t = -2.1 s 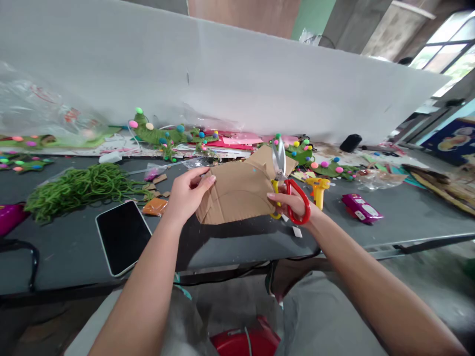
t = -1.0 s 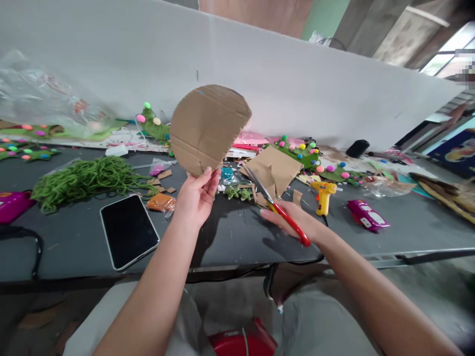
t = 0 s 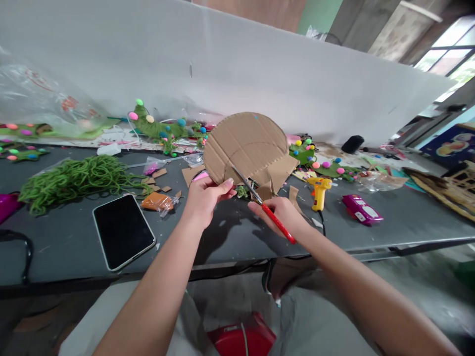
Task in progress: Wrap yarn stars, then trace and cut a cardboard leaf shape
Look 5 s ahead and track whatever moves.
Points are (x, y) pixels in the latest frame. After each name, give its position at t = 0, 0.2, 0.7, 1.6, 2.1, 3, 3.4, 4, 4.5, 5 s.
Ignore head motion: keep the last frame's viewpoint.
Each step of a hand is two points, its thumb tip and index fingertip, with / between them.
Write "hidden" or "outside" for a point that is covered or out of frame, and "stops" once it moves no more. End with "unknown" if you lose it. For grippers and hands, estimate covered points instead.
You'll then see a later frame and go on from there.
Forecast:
rounded brown cardboard cutout: (245, 148) (250, 153) (254, 154) (241, 149) (243, 153) (241, 147) (242, 151) (240, 150) (241, 156) (239, 151)
left hand: (240, 181)/(232, 182) (243, 186)/(235, 186) (240, 179)/(236, 178) (230, 173)/(223, 177) (229, 177)/(223, 181) (226, 172)/(220, 174) (228, 174)/(221, 178) (217, 168)/(216, 171) (221, 172)/(216, 175) (217, 167)/(212, 172)
right hand: (248, 207)/(274, 220) (248, 210)/(271, 220) (250, 208)/(270, 220) (246, 210)/(272, 223) (245, 213)/(270, 223) (244, 212)/(267, 224) (244, 212)/(271, 224) (245, 213)/(271, 224) (246, 214)/(272, 224) (247, 220)/(270, 226)

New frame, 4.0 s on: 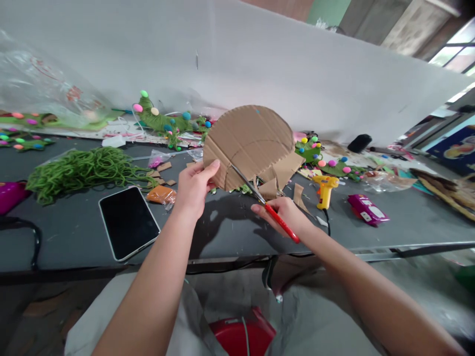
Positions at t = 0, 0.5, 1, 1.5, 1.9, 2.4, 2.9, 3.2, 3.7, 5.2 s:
rounded brown cardboard cutout: (248, 144) (249, 150) (247, 145) (246, 147) (246, 147) (204, 125) (226, 128) (232, 130) (231, 131) (236, 140)
left hand: (224, 162)/(222, 165) (228, 166)/(222, 169) (225, 160)/(219, 166) (225, 163)/(219, 167) (226, 162)/(222, 166) (211, 156)/(202, 157) (227, 169)/(218, 165) (229, 169)/(221, 165) (230, 169)/(223, 166) (232, 168)/(225, 170)
right hand: (250, 209)/(276, 220) (251, 209)/(277, 221) (253, 215)/(276, 222) (251, 208)/(278, 221) (248, 210)/(275, 219) (260, 207)/(277, 223) (260, 206)/(279, 225) (259, 208)/(279, 223) (252, 211)/(278, 219) (254, 211)/(277, 220)

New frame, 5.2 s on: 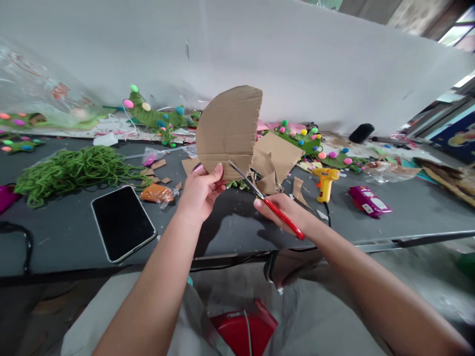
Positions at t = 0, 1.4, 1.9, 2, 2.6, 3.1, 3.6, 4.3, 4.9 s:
rounded brown cardboard cutout: (229, 133) (225, 126) (228, 129) (229, 128) (223, 127) (249, 140) (234, 139) (261, 160) (261, 164)
scissors with red and yellow handles: (266, 202) (264, 202) (264, 204) (264, 203) (263, 203) (295, 173) (303, 174) (312, 175) (314, 174)
small brown cardboard scrap: hidden hidden hidden hidden (244, 163) (260, 176) (267, 188) hidden hidden
left hand: (226, 163)/(220, 166) (231, 166)/(226, 167) (231, 167)/(226, 166) (230, 167)/(226, 167) (227, 166)/(221, 166) (242, 174)/(239, 177) (235, 172)/(231, 167) (250, 182)/(244, 173) (250, 184)/(247, 178)
right hand: (251, 207)/(275, 215) (250, 197)/(266, 224) (247, 202)/(271, 225) (247, 202)/(270, 225) (245, 203)/(269, 224) (267, 182)/(279, 190) (272, 186)/(285, 188) (276, 179)/(292, 183) (278, 182)/(291, 183)

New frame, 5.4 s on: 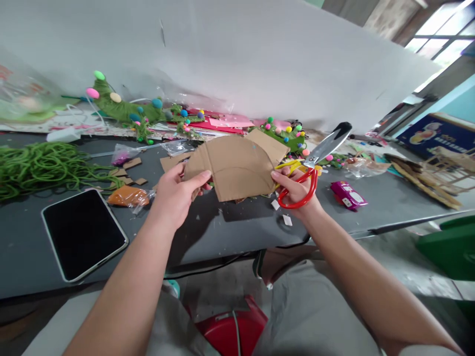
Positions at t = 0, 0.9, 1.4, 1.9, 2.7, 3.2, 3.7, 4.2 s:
rounded brown cardboard cutout: (234, 166) (197, 136) (168, 127) (174, 129) (172, 129) (170, 128) (171, 131) (165, 127)
scissors with red and yellow handles: (306, 170) (287, 172) (257, 196) (257, 194) (257, 194) (255, 194) (257, 196) (253, 196)
left hand: (214, 174)/(205, 168) (215, 162)/(210, 164) (192, 156)/(192, 157) (200, 157)/(199, 161) (198, 157)/(198, 160) (196, 157)/(197, 161) (203, 161)/(199, 164) (195, 155)/(194, 163)
right hand: (272, 174)/(285, 176) (261, 175)/(265, 187) (242, 202)/(261, 210) (241, 197)/(261, 211) (240, 197)/(261, 212) (237, 198)/(265, 210) (239, 199)/(266, 212) (235, 201)/(262, 212)

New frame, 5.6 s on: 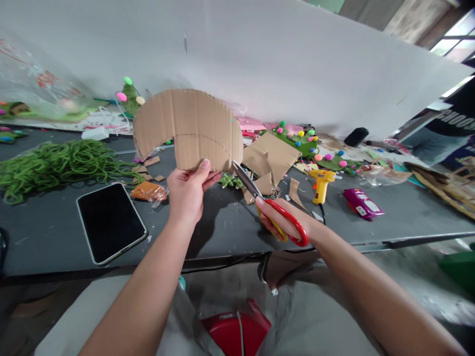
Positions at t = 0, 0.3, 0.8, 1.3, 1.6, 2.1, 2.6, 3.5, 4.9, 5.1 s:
rounded brown cardboard cutout: (189, 129) (191, 130) (187, 131) (184, 129) (170, 132) (190, 143) (191, 144) (189, 142) (175, 131) (177, 133)
left hand: (215, 160)/(210, 166) (217, 161)/(211, 168) (228, 165)/(222, 165) (226, 166)/(221, 164) (213, 156)/(208, 160) (219, 159)/(215, 165) (221, 160)/(216, 165) (216, 158)/(213, 166) (219, 159)/(211, 166) (220, 161)/(212, 167)
right hand: (255, 199)/(272, 227) (252, 200)/(274, 227) (253, 204)/(275, 230) (252, 206)/(275, 232) (254, 203)/(274, 231) (248, 209)/(270, 224) (243, 208)/(271, 221) (246, 208)/(267, 224) stops

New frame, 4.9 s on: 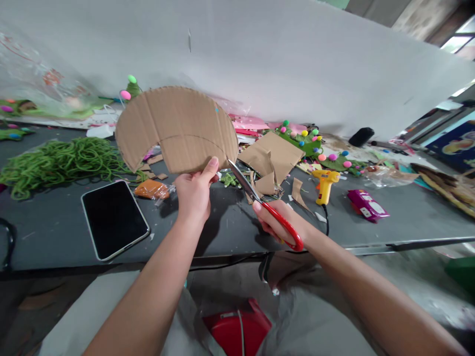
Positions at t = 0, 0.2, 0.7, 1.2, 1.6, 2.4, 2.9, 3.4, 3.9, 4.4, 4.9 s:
rounded brown cardboard cutout: (178, 129) (181, 130) (183, 134) (183, 131) (133, 130) (192, 143) (196, 149) (203, 158) stops
scissors with red and yellow handles: (263, 205) (264, 205) (266, 205) (262, 204) (263, 213) (263, 197) (264, 193) (261, 192) (261, 191) (262, 190) (263, 187)
left hand: (222, 158)/(214, 165) (223, 159)/(215, 166) (227, 162)/(218, 168) (221, 158)/(216, 163) (172, 142)/(172, 152) (219, 160)/(216, 162) (232, 165)/(227, 164) (239, 168)/(233, 173) (235, 167)/(232, 173) (240, 170)/(234, 175) (237, 167)/(233, 173)
right hand: (251, 205)/(271, 230) (251, 207)/(271, 230) (252, 202)/(271, 227) (246, 207)/(273, 225) (249, 218)/(275, 230) (248, 195)/(256, 216) (253, 189)/(255, 212) (251, 190)/(252, 209) (250, 190)/(252, 208) (251, 188)/(255, 209) (251, 186)/(262, 211)

